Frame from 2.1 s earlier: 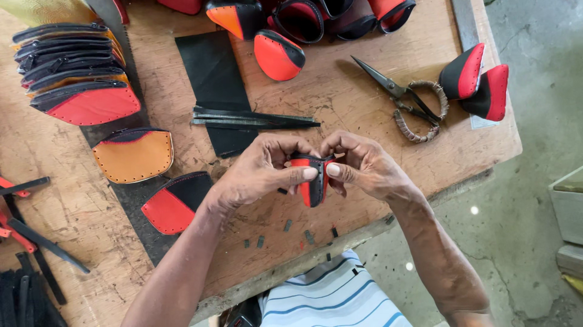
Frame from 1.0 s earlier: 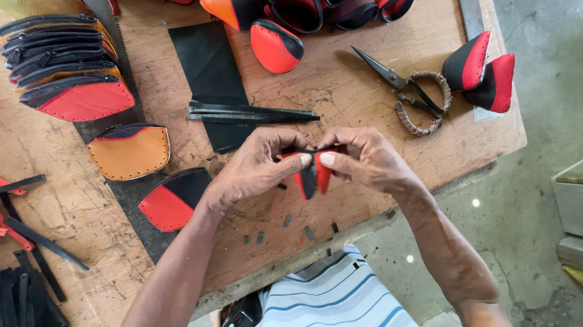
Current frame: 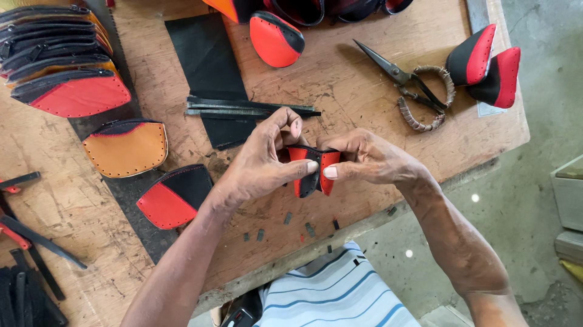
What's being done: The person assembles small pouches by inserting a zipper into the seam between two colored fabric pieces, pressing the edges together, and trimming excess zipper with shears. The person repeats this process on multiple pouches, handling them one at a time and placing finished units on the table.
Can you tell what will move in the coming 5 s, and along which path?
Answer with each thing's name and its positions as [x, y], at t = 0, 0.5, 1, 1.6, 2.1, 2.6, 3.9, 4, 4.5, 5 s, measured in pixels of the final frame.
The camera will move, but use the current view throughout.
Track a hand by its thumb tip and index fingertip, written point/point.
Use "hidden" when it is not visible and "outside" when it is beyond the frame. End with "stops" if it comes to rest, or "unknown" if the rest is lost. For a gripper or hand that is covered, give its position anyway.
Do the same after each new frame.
red and black leather pouch: [313, 170] [316, 178] [314, 167] [311, 163] [312, 164] [309, 159] [310, 131] stops
left hand: [313, 169]/[295, 137] [313, 185]/[302, 150] [317, 173]/[294, 139] [312, 163]/[302, 156] [313, 179]/[306, 155] [311, 170]/[301, 149] [309, 141]/[296, 125] [308, 141]/[296, 126] [312, 141]/[299, 126] [313, 144]/[294, 129]
right hand: [327, 179]/[334, 176] [330, 192]/[331, 188] [327, 182]/[327, 175] [323, 169]/[324, 166] [328, 187]/[318, 172] [324, 173]/[321, 166] [333, 141]/[340, 120] [331, 142]/[340, 120] [331, 143]/[341, 119] [328, 146]/[338, 123]

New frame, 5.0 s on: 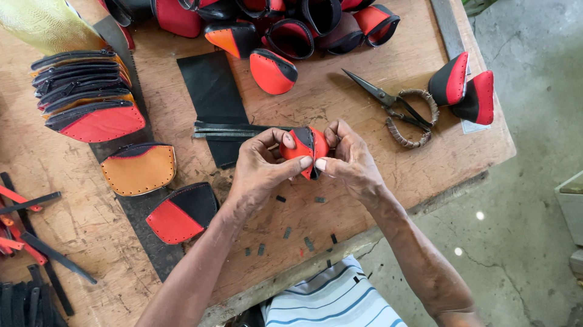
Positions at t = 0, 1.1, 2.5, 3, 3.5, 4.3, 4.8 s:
red and black leather pouch: [305, 151] [300, 157] [301, 160] [301, 159] [304, 163] stops
left hand: [307, 161]/[290, 148] [302, 170]/[279, 149] [305, 175]/[284, 152] [308, 167]/[289, 153] [311, 171]/[293, 156] [312, 177]/[295, 166] [302, 174]/[286, 160]
right hand: [321, 163]/[330, 142] [319, 168]/[325, 148] [323, 176]/[329, 155] [317, 171]/[324, 154] [323, 174]/[330, 156] [320, 180]/[328, 162] [317, 176]/[324, 165]

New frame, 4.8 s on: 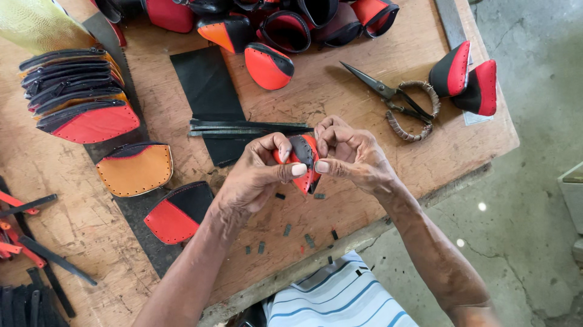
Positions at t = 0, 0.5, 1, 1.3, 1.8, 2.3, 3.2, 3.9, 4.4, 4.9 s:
red and black leather pouch: [300, 161] [304, 162] [304, 171] [307, 173] [309, 176] [307, 168] [307, 172] [311, 175] [313, 176] [313, 181]
left hand: [300, 169]/[284, 155] [300, 169]/[284, 157] [302, 181]/[283, 162] [305, 177]/[287, 163] [303, 181]/[284, 165] [307, 179]/[291, 155] [308, 180]/[293, 161] [312, 184]/[300, 165] [316, 186]/[305, 167] [316, 196]/[301, 176]
right hand: [316, 171]/[323, 159] [318, 175]/[326, 161] [315, 181]/[323, 165] [324, 188]/[328, 154] [322, 180]/[329, 151] [321, 179]/[322, 144] [322, 180]/[323, 153] [329, 184]/[323, 158] [330, 186]/[330, 160] [334, 193]/[331, 166]

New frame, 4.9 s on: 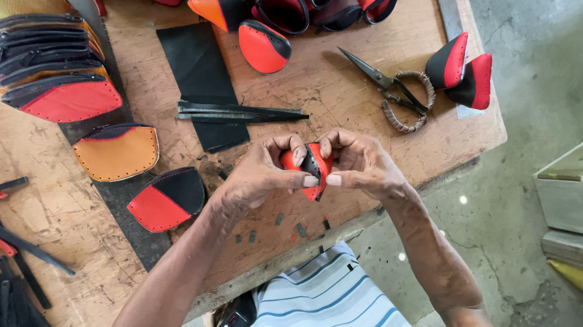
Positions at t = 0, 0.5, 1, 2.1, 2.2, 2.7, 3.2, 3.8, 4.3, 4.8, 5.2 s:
red and black leather pouch: [309, 168] [311, 168] [310, 169] [312, 167] [311, 167] [314, 170] [314, 164] [309, 132] [314, 143] stops
left hand: [312, 183]/[296, 163] [316, 184]/[296, 163] [313, 183]/[302, 163] [316, 185]/[301, 169] [317, 187]/[300, 171] [318, 186]/[303, 169] [318, 181]/[304, 159] [288, 133]/[286, 133] [313, 157]/[294, 135] [320, 170]/[298, 138] [322, 173]/[310, 137]
right hand: [330, 181]/[328, 154] [325, 180]/[328, 158] [327, 182]/[330, 159] [328, 181]/[332, 163] [330, 183]/[333, 164] [336, 186]/[333, 168] [336, 176]/[332, 156] [330, 169]/[333, 112] [335, 145]/[332, 121] [345, 139]/[331, 106] [346, 116]/[347, 112]

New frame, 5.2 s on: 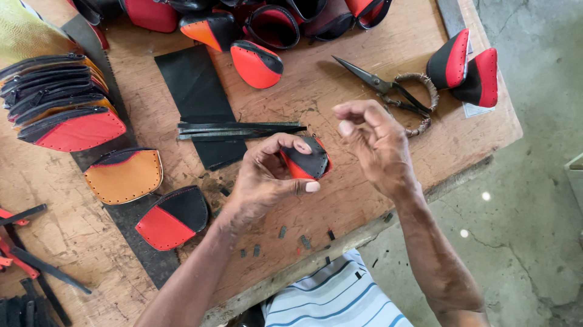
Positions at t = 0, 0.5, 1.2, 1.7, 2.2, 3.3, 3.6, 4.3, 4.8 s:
red and black leather pouch: [306, 158] [307, 160] [301, 153] [312, 150] [307, 157] [313, 163] [315, 164] [318, 166] [313, 169]
left hand: [318, 188]/[304, 152] [321, 191]/[301, 160] [297, 160]/[285, 153] [305, 163]/[310, 123] [305, 163]/[310, 124] [315, 174]/[322, 139] [316, 172]/[322, 138] [310, 177]/[326, 145] [320, 183]/[300, 121]
right hand: [339, 129]/[340, 125] [322, 149]/[329, 140] [323, 160]/[325, 141] [322, 156]/[330, 141] [322, 157]/[327, 145] [326, 172]/[335, 161] [330, 169]/[336, 162] [327, 177]/[336, 170] [333, 178]/[336, 162]

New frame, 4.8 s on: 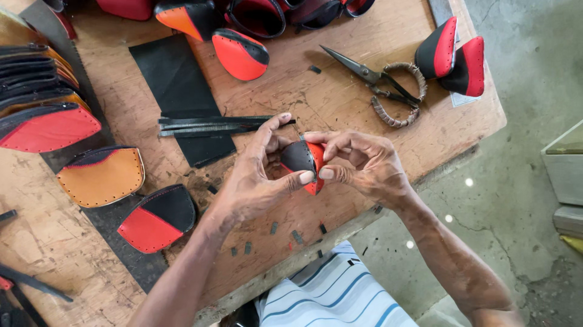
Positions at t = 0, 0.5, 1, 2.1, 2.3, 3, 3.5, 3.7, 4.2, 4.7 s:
red and black leather pouch: [304, 164] [302, 170] [303, 172] [302, 172] [303, 174] [301, 174] [297, 174] [299, 176] [299, 167] [300, 161]
left hand: [311, 180]/[289, 115] [307, 188]/[293, 160] [304, 185]/[293, 163] [305, 193]/[293, 177] [303, 192]/[294, 175] [302, 196]/[293, 180] [302, 196]/[293, 170] [308, 201]/[302, 163] [299, 181]/[304, 145] [303, 182]/[296, 113]
right hand: [324, 174]/[327, 157] [324, 186]/[324, 173] [321, 181]/[322, 171] [316, 189]/[323, 176] [320, 186]/[325, 176] [318, 194]/[323, 183] [316, 193]/[321, 180] [318, 196]/[327, 182] [316, 187]/[321, 158] [329, 182]/[320, 144]

